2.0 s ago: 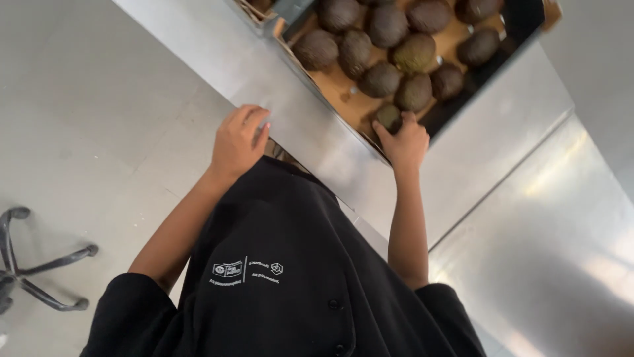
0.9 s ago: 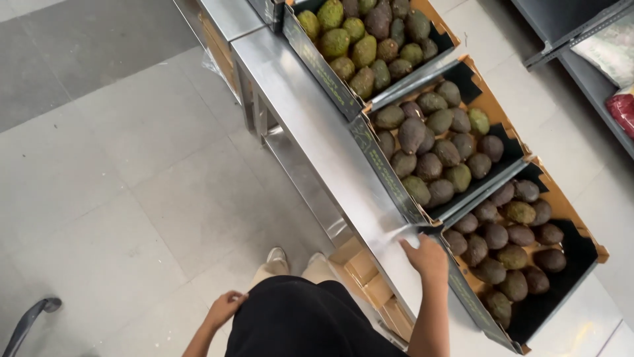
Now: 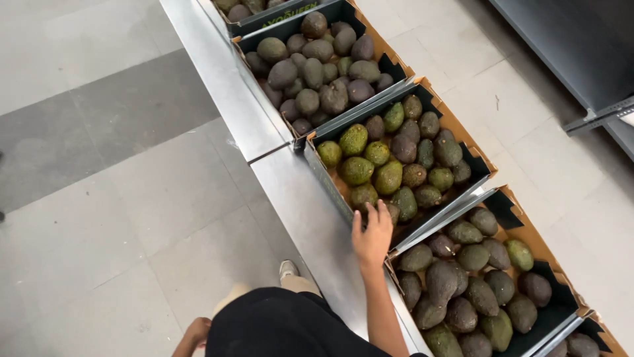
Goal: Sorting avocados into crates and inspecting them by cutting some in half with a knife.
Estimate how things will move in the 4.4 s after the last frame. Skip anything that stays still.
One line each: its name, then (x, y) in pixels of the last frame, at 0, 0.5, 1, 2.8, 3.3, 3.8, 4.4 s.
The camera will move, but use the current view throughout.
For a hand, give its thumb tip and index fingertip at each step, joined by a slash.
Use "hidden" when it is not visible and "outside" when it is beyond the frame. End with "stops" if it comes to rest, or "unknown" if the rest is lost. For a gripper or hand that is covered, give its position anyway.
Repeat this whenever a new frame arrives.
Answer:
left hand: (218, 328)/(219, 332) (199, 254)/(205, 255) (184, 216)/(190, 216) (160, 79)/(169, 53) unknown
right hand: (359, 213)/(371, 204) (343, 184)/(355, 179) (330, 185)/(345, 185) (221, 140)/(221, 121) (222, 67)/(231, 67) (208, 2)/(219, 1) outside/(240, 1)

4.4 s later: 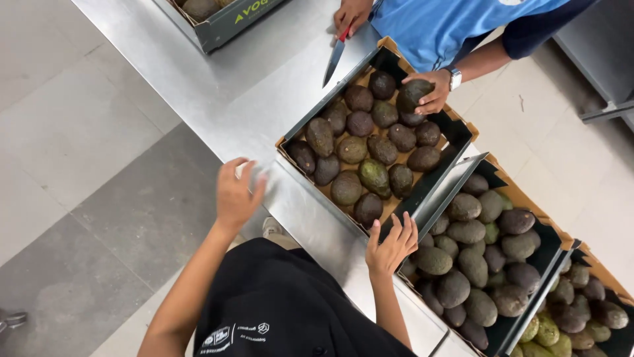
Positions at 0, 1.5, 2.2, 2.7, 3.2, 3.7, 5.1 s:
left hand: (264, 178)/(255, 164) (297, 212)/(320, 163) (289, 201)/(311, 165) (283, 202)/(307, 170) (283, 199)/(305, 167) (296, 205)/(305, 162) (302, 193)/(300, 162)
right hand: (377, 223)/(393, 216) (315, 163)/(330, 156) (315, 177)/(333, 174) (305, 184)/(329, 179) (313, 196)/(325, 182) (336, 246)/(363, 233) (398, 280)/(427, 290)

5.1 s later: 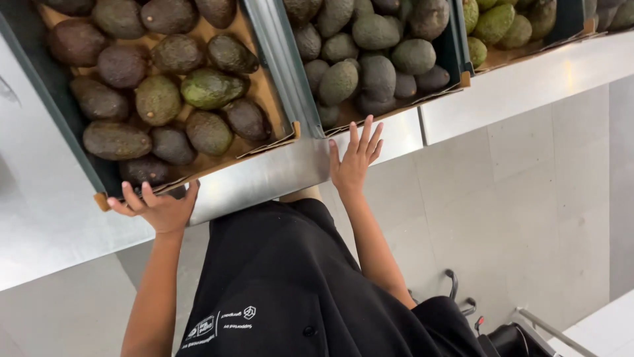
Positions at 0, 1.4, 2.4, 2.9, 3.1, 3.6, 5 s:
left hand: (194, 181)/(144, 182) (198, 194)/(147, 195) (233, 167)/(212, 158) (230, 173)/(213, 158) (228, 169)/(214, 156) (235, 166)/(219, 155) (370, 101)/(358, 74)
right hand: (331, 140)/(354, 121) (379, 101)/(396, 64) (388, 88)/(403, 70) (392, 96)/(407, 89) (393, 91)/(406, 88) (395, 97)/(406, 89) (491, 229)/(507, 236)

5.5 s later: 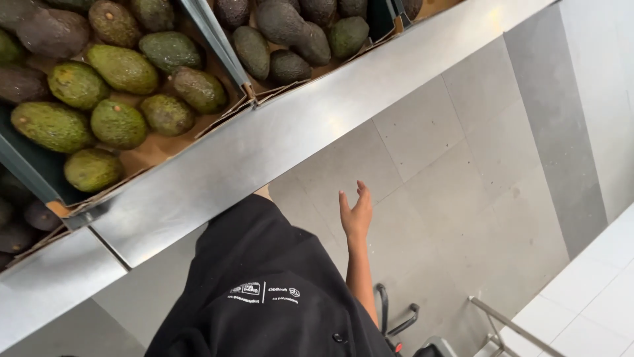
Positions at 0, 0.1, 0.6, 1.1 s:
right hand: (342, 194)/(361, 183) (347, 184)/(364, 173) (385, 112)/(395, 98) (413, 75)/(420, 61)

